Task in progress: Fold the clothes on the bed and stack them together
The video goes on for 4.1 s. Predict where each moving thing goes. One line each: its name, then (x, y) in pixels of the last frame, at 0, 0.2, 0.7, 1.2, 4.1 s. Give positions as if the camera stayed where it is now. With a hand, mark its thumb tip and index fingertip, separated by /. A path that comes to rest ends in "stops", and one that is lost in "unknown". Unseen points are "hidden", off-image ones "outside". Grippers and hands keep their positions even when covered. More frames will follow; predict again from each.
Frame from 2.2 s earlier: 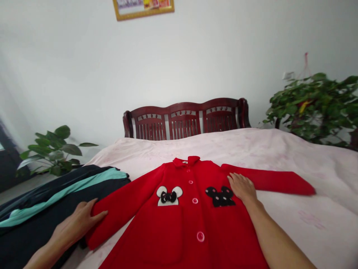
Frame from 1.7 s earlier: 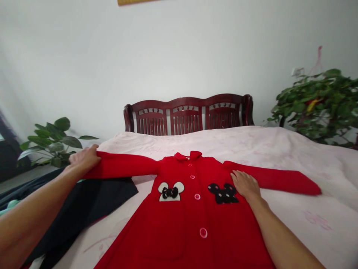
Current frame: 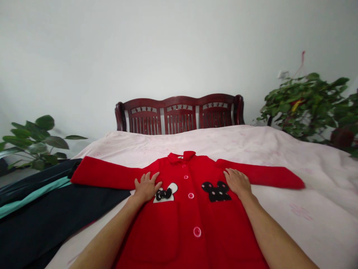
red buttoned coat: (190, 206) (190, 206) (190, 211) hidden (188, 196)
right hand: (225, 172)/(227, 169) (225, 172)/(226, 169) (225, 172)/(226, 170) (225, 172)/(226, 171) (205, 171)/(200, 165)

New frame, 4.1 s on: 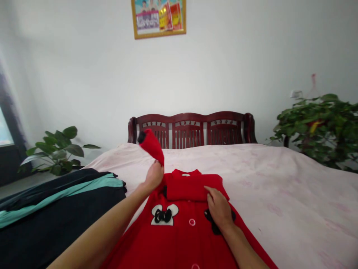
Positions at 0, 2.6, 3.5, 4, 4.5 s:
red buttoned coat: (190, 220) (194, 262) (194, 263) (192, 260) (194, 262)
right hand: (210, 194)/(204, 186) outside outside unknown

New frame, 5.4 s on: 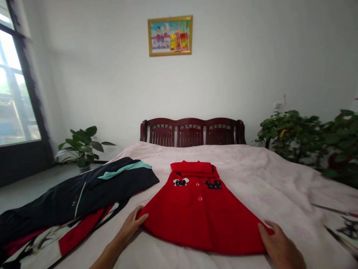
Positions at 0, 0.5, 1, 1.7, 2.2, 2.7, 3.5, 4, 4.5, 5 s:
red buttoned coat: (200, 207) (199, 205) (197, 205) (204, 202) (196, 186) (195, 197) (197, 161) (196, 196) (196, 193) (195, 192)
left hand: (149, 213)/(149, 213) (187, 225)/(191, 214) (166, 242)/(183, 224) (157, 195)/(171, 190) (172, 165)/(171, 164) (175, 173)/(172, 177) (167, 169)/(167, 158) (154, 210)/(167, 200) (191, 222)/(191, 216) (191, 214)/(190, 210)
right hand: (262, 221)/(266, 223) (221, 204)/(223, 194) (241, 248)/(214, 228) (252, 213)/(240, 209) (218, 165)/(216, 157) (210, 175)/(218, 174) (225, 170)/(228, 159) (240, 217)/(225, 196) (209, 223)/(205, 212) (205, 216)/(206, 215)

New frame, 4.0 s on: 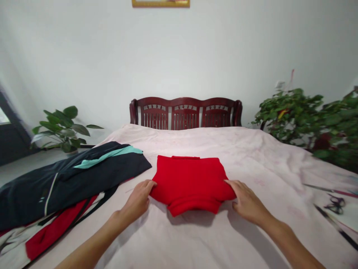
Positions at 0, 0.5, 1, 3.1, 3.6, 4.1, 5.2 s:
red buttoned coat: (191, 184) (192, 183) (191, 180) (258, 152) (262, 159) (268, 167) (268, 167)
left hand: (144, 199)/(158, 188) (185, 211)/(186, 205) (186, 201)/(184, 197) (155, 194)/(155, 188) (155, 196)/(158, 191) (160, 201)/(164, 193) (10, 192)/(7, 198)
right hand: (237, 202)/(223, 181) (205, 213)/(201, 201) (200, 204)/(201, 202) (265, 156)/(263, 151) unknown

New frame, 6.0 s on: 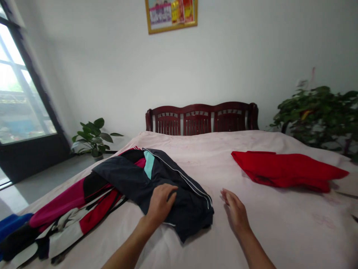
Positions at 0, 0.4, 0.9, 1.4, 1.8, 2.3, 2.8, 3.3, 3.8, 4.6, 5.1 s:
left hand: (174, 193)/(178, 189) (146, 199)/(144, 191) (147, 199)/(146, 191) stops
right hand: (227, 192)/(222, 190) (220, 194)/(215, 194) (218, 196)/(214, 194) (218, 197)/(214, 195) (217, 197)/(213, 195) (218, 197)/(213, 195) (217, 197)/(213, 195) (217, 197)/(213, 195) (216, 196)/(213, 196) (200, 214)/(200, 193) (195, 220)/(191, 213)

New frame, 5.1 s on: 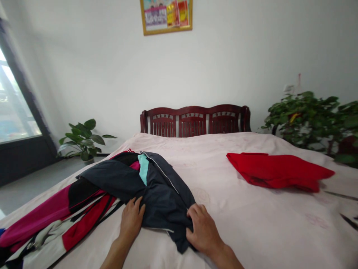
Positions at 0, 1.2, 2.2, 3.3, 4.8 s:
navy garment with teal stripe: (156, 193) (194, 188) (195, 188) (206, 184) (202, 183)
left hand: (141, 204)/(141, 197) (141, 207)/(141, 196) (141, 209)/(138, 197) (178, 164)/(174, 159) (146, 186)/(146, 178)
right hand: (192, 227)/(188, 219) (248, 199)/(254, 196) (247, 198)/(252, 195) (244, 198)/(250, 195) (241, 198)/(245, 193)

